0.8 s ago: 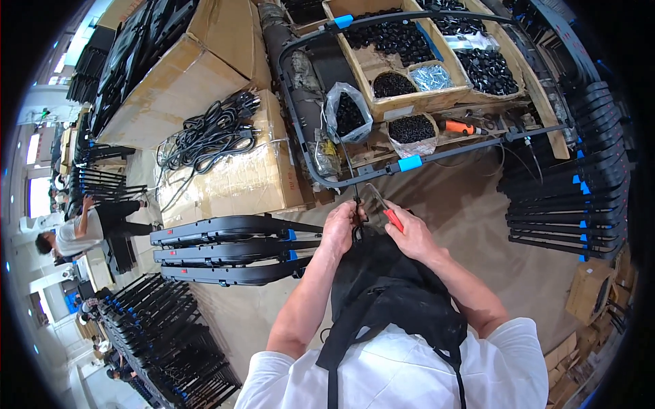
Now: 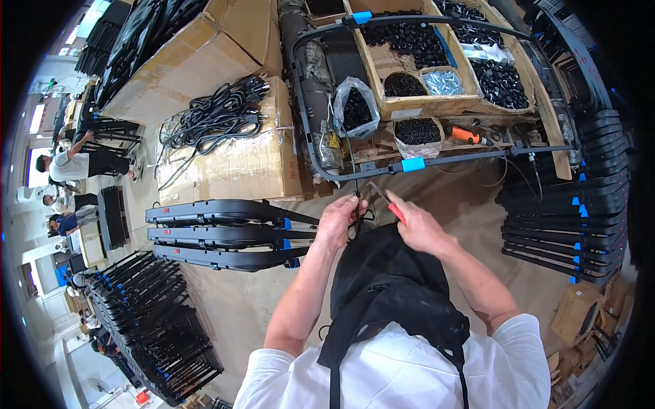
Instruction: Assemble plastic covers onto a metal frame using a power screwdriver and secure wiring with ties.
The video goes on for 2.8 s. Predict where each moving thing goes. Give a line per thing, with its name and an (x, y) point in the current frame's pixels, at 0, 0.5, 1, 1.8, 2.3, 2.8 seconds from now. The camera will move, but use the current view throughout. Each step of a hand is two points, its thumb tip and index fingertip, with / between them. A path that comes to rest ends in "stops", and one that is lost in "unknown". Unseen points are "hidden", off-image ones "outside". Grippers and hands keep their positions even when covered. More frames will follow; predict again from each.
red-handled pliers: (392, 208) (376, 217) (378, 219) (371, 208) (360, 207) (377, 205)
black power cord: (358, 201) (359, 201) (359, 201) (359, 191) stops
left hand: (355, 198)/(361, 198) (357, 199)/(366, 202) (357, 193)/(363, 197) (347, 155)/(334, 158) (357, 146)/(348, 151) (356, 150)/(348, 155)
right hand: (402, 225)/(391, 191) (390, 241)/(383, 202) (385, 246)/(380, 202) (377, 225)/(370, 195) (361, 226)/(363, 192) (378, 227)/(382, 203)

